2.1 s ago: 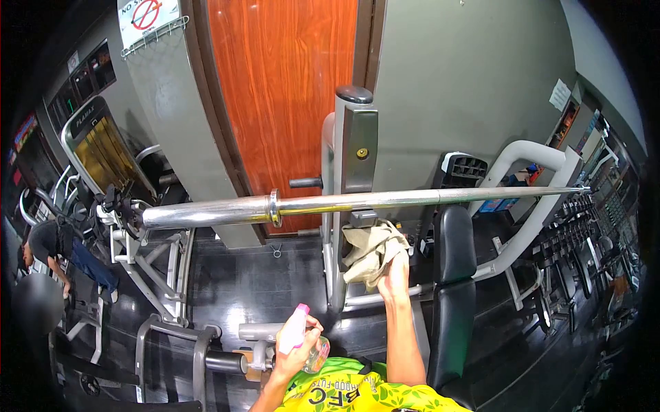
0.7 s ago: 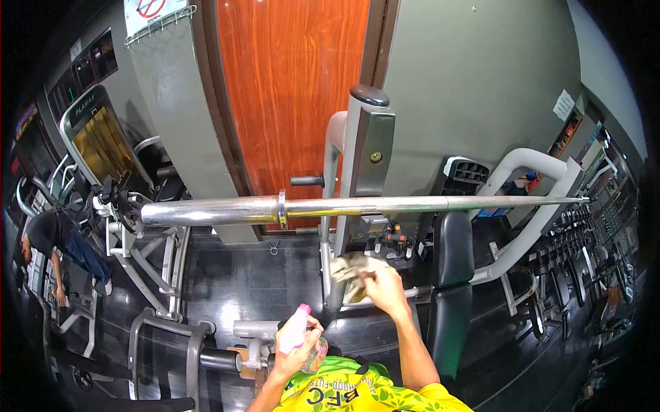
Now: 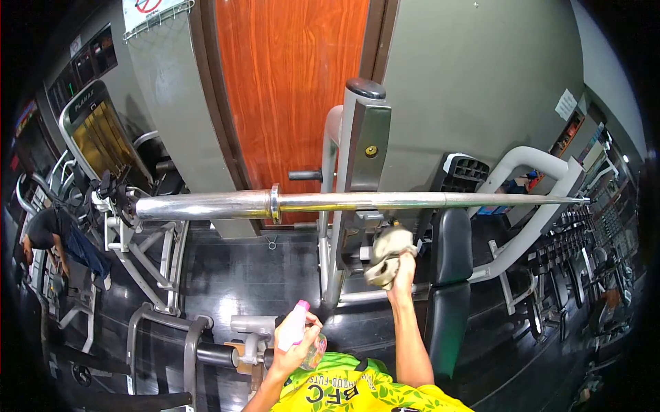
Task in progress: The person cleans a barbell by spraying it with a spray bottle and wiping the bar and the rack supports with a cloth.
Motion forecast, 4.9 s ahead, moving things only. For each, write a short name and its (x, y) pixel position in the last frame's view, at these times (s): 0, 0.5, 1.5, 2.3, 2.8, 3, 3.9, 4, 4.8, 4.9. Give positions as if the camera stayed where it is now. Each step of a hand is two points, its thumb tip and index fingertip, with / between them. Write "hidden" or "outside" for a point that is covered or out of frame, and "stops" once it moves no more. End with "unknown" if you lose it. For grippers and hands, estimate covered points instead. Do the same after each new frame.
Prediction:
spray bottle with pink nozzle: (300, 334) (303, 332) (299, 340) (307, 321) (296, 279) (297, 270) (303, 258) (303, 259) (293, 261) (294, 262)
beige cloth: (391, 255) (358, 276) (337, 300) (352, 254) (419, 239) (378, 210) (438, 162) (452, 119) (364, 48) (346, 88)
left hand: (318, 328)/(315, 321) (318, 327)/(315, 319) (315, 335)/(311, 328) (323, 317)/(320, 308) (317, 283)/(317, 276) (319, 274)/(321, 266) (318, 274)/(324, 263) (317, 275)/(325, 265) (309, 277)/(316, 265) (308, 278)/(316, 266)
right hand: (402, 249)/(394, 244) (353, 275)/(355, 278) (348, 283)/(338, 285) (355, 266)/(359, 268) (407, 255)/(414, 244) (385, 229)/(387, 207) (453, 172)/(458, 158) (420, 137)/(421, 130) (375, 52)/(379, 60) (352, 79)/(361, 85)

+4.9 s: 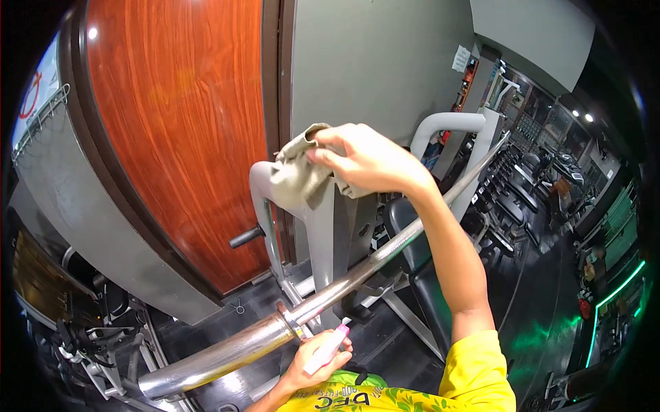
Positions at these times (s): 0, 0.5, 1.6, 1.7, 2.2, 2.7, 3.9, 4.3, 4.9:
spray bottle with pink nozzle: (326, 352) (323, 356) (376, 327) (384, 322) (406, 301) (426, 279) (385, 342) (383, 350) (383, 354)
beige cloth: (304, 167) (402, 182) (430, 295) (435, 294) (454, 278) (471, 271) (398, 241) (425, 219) (457, 236)
left hand: (348, 357)/(346, 344) (346, 359)/(344, 347) (401, 330)/(391, 312) (406, 322)/(398, 307) (426, 295)/(419, 281) (442, 279)/(440, 263) (406, 337)/(400, 328) (403, 344)/(398, 336) (404, 348)/(396, 340)
right hand: (312, 157)/(316, 154) (412, 191)/(409, 179) (449, 291)/(443, 282) (452, 289)/(446, 280) (472, 277)/(460, 268) (483, 273)/(479, 262) (393, 269)/(393, 256) (442, 219)/(440, 219) (451, 252)/(451, 237)

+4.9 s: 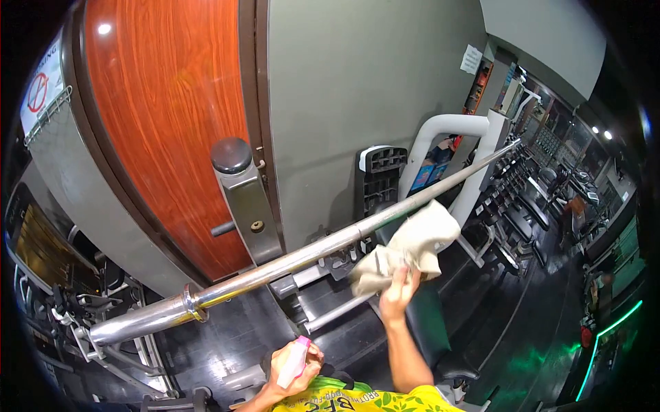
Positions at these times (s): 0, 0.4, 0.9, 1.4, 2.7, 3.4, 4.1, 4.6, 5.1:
spray bottle with pink nozzle: (294, 363) (302, 361) (299, 360) (312, 354) (316, 365) (302, 370) (281, 376) (270, 386) (268, 390)
beige cloth: (407, 249) (329, 221) (379, 202) (313, 228) (349, 280) (353, 257) (354, 239) (309, 284) (296, 268)
left hand: (319, 363)/(313, 352) (328, 361)/(321, 348) (323, 362)/(317, 347) (336, 355)/(331, 343) (339, 365)/(333, 352) (327, 368)/(319, 357) (302, 373)/(295, 363) (292, 382)/(285, 373) (289, 383)/(281, 376)
right hand: (397, 267)/(401, 250) (342, 239)/(336, 233) (372, 209)/(373, 202) (316, 261)/(306, 253) (358, 282)/(352, 275) (355, 255)/(366, 243) (338, 275)/(339, 274) (296, 305)/(303, 287) (295, 299)/(289, 284)

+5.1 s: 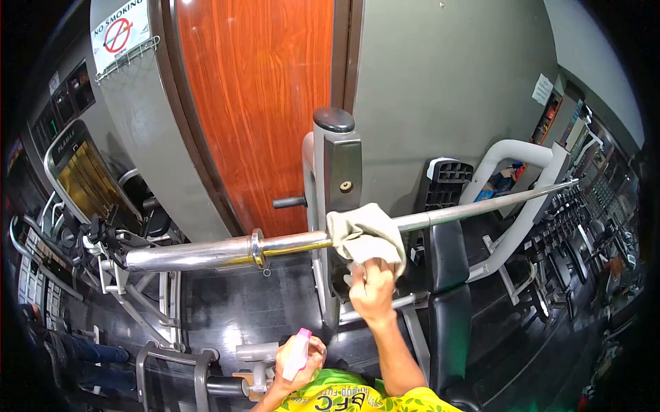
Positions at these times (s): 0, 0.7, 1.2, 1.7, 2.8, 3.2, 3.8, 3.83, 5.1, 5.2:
spray bottle with pink nozzle: (297, 355) (291, 348) (292, 356) (296, 358) (288, 368) (293, 367) (287, 367) (286, 367) (330, 353) (337, 350)
beige cloth: (366, 239) (398, 267) (359, 257) (369, 267) (377, 296) (355, 278) (351, 277) (353, 275) (434, 274) (441, 265)
left hand: (321, 353)/(316, 344) (313, 346)/(308, 338) (315, 356)/(311, 347) (321, 357)/(315, 348) (310, 367)/(305, 358) (317, 367)/(313, 357) (310, 366)/(305, 357) (310, 367)/(304, 357) (353, 357)/(351, 345) (359, 354)/(358, 342)
right hand: (357, 268)/(355, 253) (418, 265)/(424, 250) (363, 265)/(358, 250) (372, 261)/(374, 253) (388, 280)/(384, 270) (358, 290)/(354, 279) (343, 297)/(341, 278) (349, 294)/(346, 279) (446, 275)/(439, 259) (460, 261)/(450, 245)

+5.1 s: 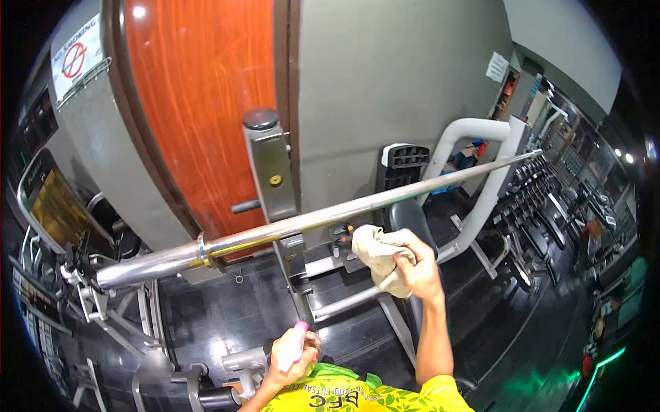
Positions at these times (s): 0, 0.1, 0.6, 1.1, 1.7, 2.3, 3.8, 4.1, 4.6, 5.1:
spray bottle with pink nozzle: (293, 347) (298, 344) (313, 324) (336, 297) (343, 283) (339, 287) (328, 294) (326, 295) (303, 312) (303, 321)
beige cloth: (382, 257) (385, 247) (361, 217) (358, 208) (389, 191) (404, 232) (393, 197) (341, 212) (333, 204) (358, 218)
left hand: (316, 350)/(313, 338) (321, 346)/(318, 334) (336, 327)/(332, 314) (357, 304)/(357, 291) (366, 287)/(363, 275) (363, 290)/(358, 279) (352, 297)/(348, 285) (352, 299)/(346, 286) (328, 315)/(324, 302) (326, 323)/(322, 310)
right hand: (395, 257)/(384, 241) (405, 241)/(391, 226) (364, 205)/(368, 187) (350, 191)/(360, 193) (397, 182)/(402, 182) (413, 227)/(409, 223) (385, 210)/(387, 200) (333, 225)/(328, 207) (327, 216)/(328, 202) (346, 196)/(346, 192)

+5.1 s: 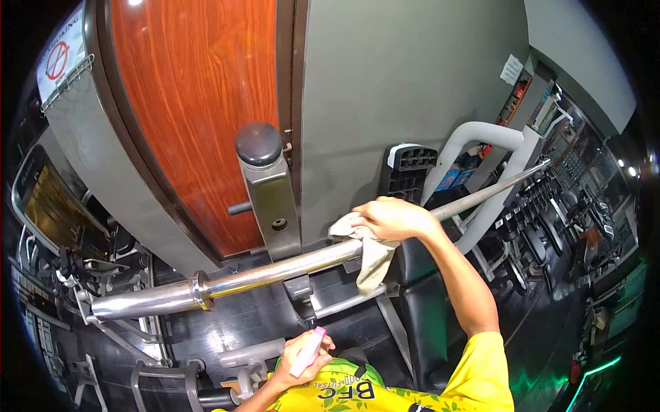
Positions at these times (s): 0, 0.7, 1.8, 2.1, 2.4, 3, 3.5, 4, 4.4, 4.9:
spray bottle with pink nozzle: (307, 353) (330, 340) (337, 336) (323, 342) (315, 347) (299, 352) (294, 355) (293, 353) (314, 348) (321, 339)
beige cloth: (368, 247) (404, 238) (440, 208) (362, 286) (428, 233) (387, 278) (323, 285) (373, 224) (355, 233) (419, 211)
left hand: (331, 356)/(328, 343) (353, 341)/(349, 328) (360, 338)/(356, 326) (347, 346)/(344, 333) (338, 350)/(335, 338) (325, 356)/(320, 342) (321, 357)/(315, 343) (319, 355)/(314, 343) (337, 352)/(335, 338) (343, 345)/(341, 331)
right hand: (356, 224)/(356, 216) (418, 224)/(403, 213) (439, 220)/(441, 205) (381, 276)/(377, 266) (454, 230)/(447, 218) (406, 275)/(411, 262) (332, 301)/(327, 276) (379, 228)/(371, 218) (364, 254)/(351, 238) (415, 228)/(404, 214)

